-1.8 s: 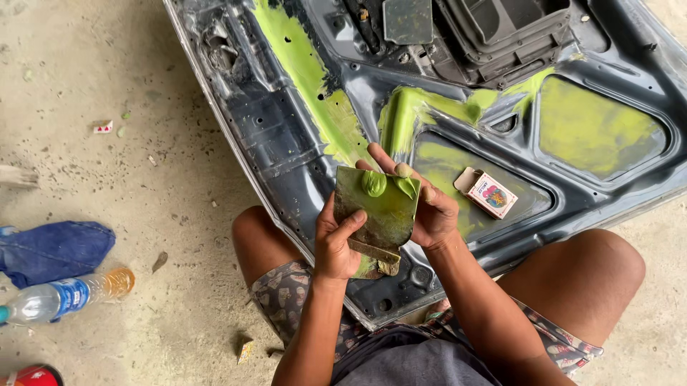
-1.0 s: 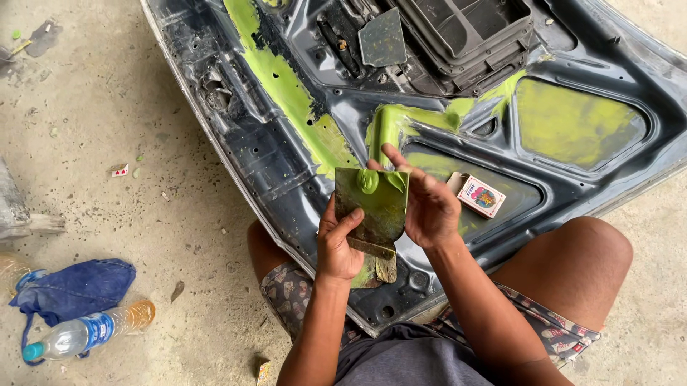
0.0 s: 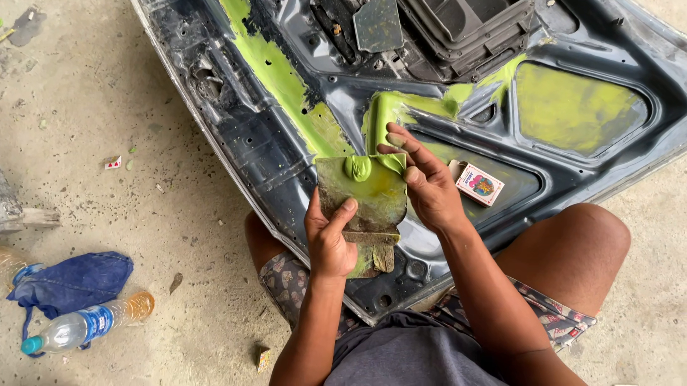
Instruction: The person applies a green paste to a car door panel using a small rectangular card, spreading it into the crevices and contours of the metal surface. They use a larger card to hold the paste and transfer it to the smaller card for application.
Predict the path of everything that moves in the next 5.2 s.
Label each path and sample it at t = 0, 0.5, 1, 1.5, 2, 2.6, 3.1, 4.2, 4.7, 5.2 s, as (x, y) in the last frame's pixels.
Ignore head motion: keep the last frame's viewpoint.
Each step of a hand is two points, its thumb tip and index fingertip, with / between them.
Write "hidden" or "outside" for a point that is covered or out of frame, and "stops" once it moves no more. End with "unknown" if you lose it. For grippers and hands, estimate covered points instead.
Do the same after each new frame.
putty scraper with straight handle strip and yellow stain: (362, 196) (319, 188) (289, 215) (322, 208) (364, 218) (384, 224) (390, 235) (345, 200) (373, 206) (354, 257)
putty scraper with thick crusted grip: (372, 259) (372, 259) (368, 253) (437, 209) (414, 198) (453, 206) (457, 206) (455, 177) (423, 181) (451, 169)
left hand: (359, 208)/(336, 182) (319, 201)/(290, 177) (281, 232)/(254, 222) (330, 226)/(296, 199) (367, 239)/(360, 220) (382, 243)/(383, 220) (385, 253)/(388, 231) (341, 225)/(327, 192) (379, 225)/(372, 195) (358, 235)/(361, 242)
right hand: (410, 176)/(394, 142) (387, 202)/(398, 216) (378, 269)/(396, 245) (445, 219)/(451, 207) (409, 202)/(419, 200) (444, 219)/(446, 207) (477, 230)/(445, 227) (470, 189)/(474, 180) (426, 187)/(431, 195) (458, 170)/(454, 164)

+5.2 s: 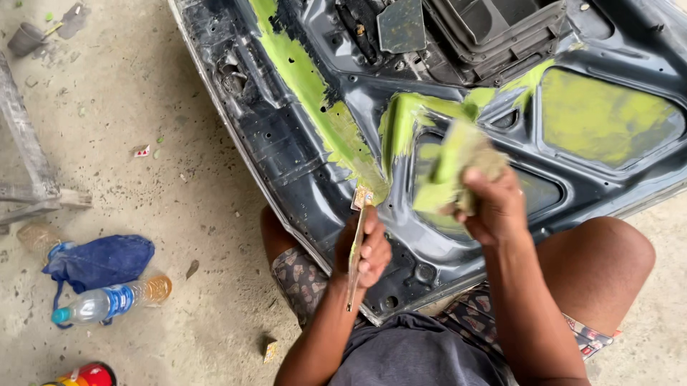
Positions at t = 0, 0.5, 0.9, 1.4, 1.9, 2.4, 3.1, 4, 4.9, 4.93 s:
putty scraper with straight handle strip and yellow stain: (356, 253) (381, 269) (364, 219) (384, 215) (391, 220) (394, 224) (396, 208) (290, 224) (354, 279) (350, 284)
putty scraper with thick crusted grip: (456, 169) (419, 208) (496, 186) (486, 170) (452, 211) (495, 202) (480, 198) (265, 191) (332, 216) (328, 217)
small patterned playing-card piece: (362, 197) (362, 197) (362, 197) hidden hidden hidden hidden (365, 202) (619, 250) (686, 263)
left hand: (362, 232)/(365, 238) (399, 231)/(416, 232) (337, 219)/(334, 229) (359, 213)/(360, 219) (393, 231)/(394, 211) (378, 239)/(375, 215) (388, 217)/(381, 192) (289, 247)/(260, 217) (343, 292)/(302, 239) (339, 299)/(298, 244)
right hand: (465, 171)/(462, 165) (418, 209)/(419, 209) (507, 193)/(500, 186) (500, 183)/(493, 187) (487, 226)/(449, 231) (508, 204)/(493, 203) (481, 201)/(455, 196) (355, 233)/(364, 206) (614, 280)/(595, 270) (673, 305)/(650, 293)

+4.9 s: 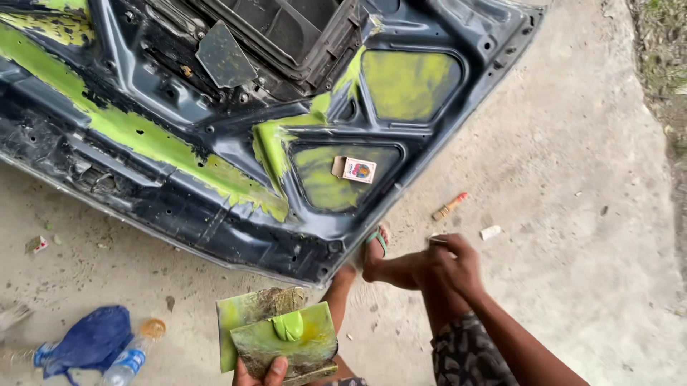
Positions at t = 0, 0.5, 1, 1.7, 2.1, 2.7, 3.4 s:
putty scraper with straight handle strip and yellow stain: (286, 343) (411, 289) (564, 127) (497, 89) (432, 71) (413, 64) (426, 108)
putty scraper with thick crusted grip: (255, 311) (367, 247) (513, 107) (457, 87) (496, 10) (468, 33) outside
small patterned playing-card piece: (438, 239) hidden hidden (421, 86) stops
left hand: (283, 363)/(247, 334) (408, 309)/(369, 272) (561, 136)/(528, 124) (489, 101)/(482, 92) (434, 80)/(423, 78) (422, 76)/(415, 77) (435, 110)/(411, 120)
right hand: (439, 257)/(432, 250) (491, 126)/(496, 133) (511, 104)/(501, 103) (498, 83)/(466, 108) (518, 20)/(492, 13) (496, 33)/(460, 37) outside

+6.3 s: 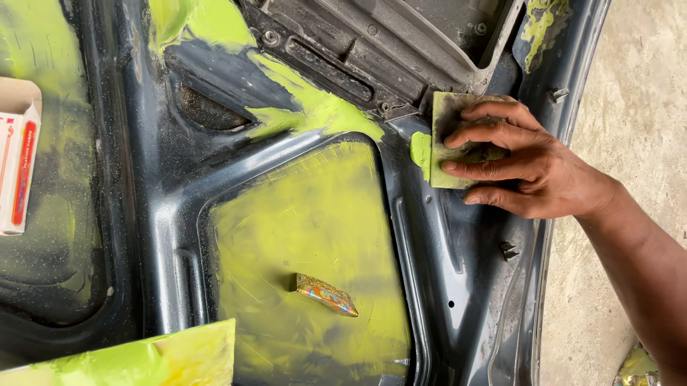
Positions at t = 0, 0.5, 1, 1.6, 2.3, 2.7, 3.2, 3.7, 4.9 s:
putty scraper with straight handle strip and yellow stain: hidden hidden (157, 352) outside (112, 384) (120, 353) (119, 360) (130, 362) (144, 368)
putty scraper with thick crusted grip: (467, 139) (467, 141) (506, 180) (573, 335) (43, 232) (101, 239) (117, 248) (132, 249) (149, 263)
small patterned playing-card piece: (325, 294) (325, 294) (325, 294) (318, 291) (310, 288) (486, 151) (434, 136) (429, 140) (425, 142)
right hand: (470, 209)/(449, 177) (468, 212)/(449, 177) (529, 248)/(505, 200) outside/(532, 315) (319, 340)/(310, 293) (498, 178)/(488, 151) (461, 153)/(430, 159) (453, 162)/(419, 165) (443, 163)/(412, 162)

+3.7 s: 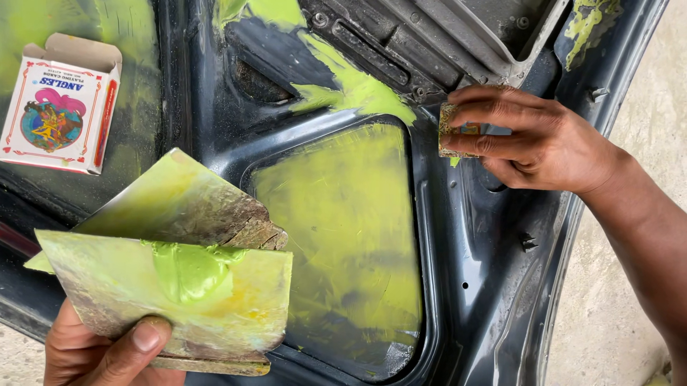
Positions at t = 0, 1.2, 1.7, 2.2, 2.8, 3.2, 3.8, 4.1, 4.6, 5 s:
putty scraper with straight handle strip and yellow stain: (172, 300) (180, 311) (173, 314) (168, 306) stops
putty scraper with thick crusted grip: (180, 204) (191, 220) (180, 226) (175, 222) (179, 222) (169, 226) (181, 223) (173, 226) (173, 225) (179, 224)
small patterned playing-card piece: (458, 131) (455, 133) (463, 135) (479, 138) (457, 128) (471, 140) (459, 130) (470, 141) (461, 147) (470, 134)
left hand: (156, 338)/(129, 244) (166, 346)/(138, 274) (162, 358)/(132, 269) (132, 334)/(142, 279) (103, 294)/(168, 291) (161, 334)/(131, 277) (162, 343)/(133, 273) (162, 336)/(127, 275) (162, 337)/(136, 277) unknown
right hand: (480, 151)/(446, 153) (470, 152)/(440, 150) (483, 154)/(448, 149) (494, 157)/(468, 150) (476, 140)/(446, 146) (485, 158)/(461, 153) (469, 145)/(446, 147) (481, 161)/(459, 158) (477, 163)/(455, 165) (485, 152)/(464, 152)

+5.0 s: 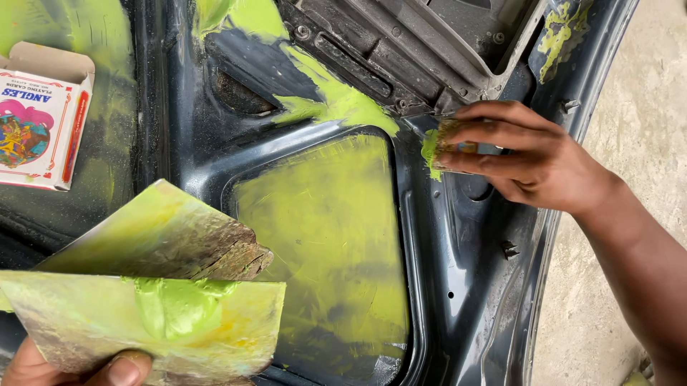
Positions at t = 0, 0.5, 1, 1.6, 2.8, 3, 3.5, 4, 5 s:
putty scraper with straight handle strip and yellow stain: (147, 331) (151, 331) (147, 332) (142, 335) (372, 348) (379, 371) (250, 296) (238, 293) (267, 309)
putty scraper with thick crusted grip: (156, 242) (164, 241) (160, 243) (154, 247) (359, 246) (370, 261) (230, 194) (230, 195) (258, 209)
small patterned playing-card piece: (453, 147) (439, 149) (440, 150) (450, 152) (533, 323) (516, 335) (500, 193) (478, 170) hidden
right hand: (468, 166)/(447, 167) (458, 158)/(428, 171) (462, 158)/(428, 170) (468, 175)/(441, 172) (560, 352)/(560, 323) (519, 363)/(502, 333) (518, 203)/(470, 173) (496, 171)/(455, 133) (467, 165)/(412, 146)

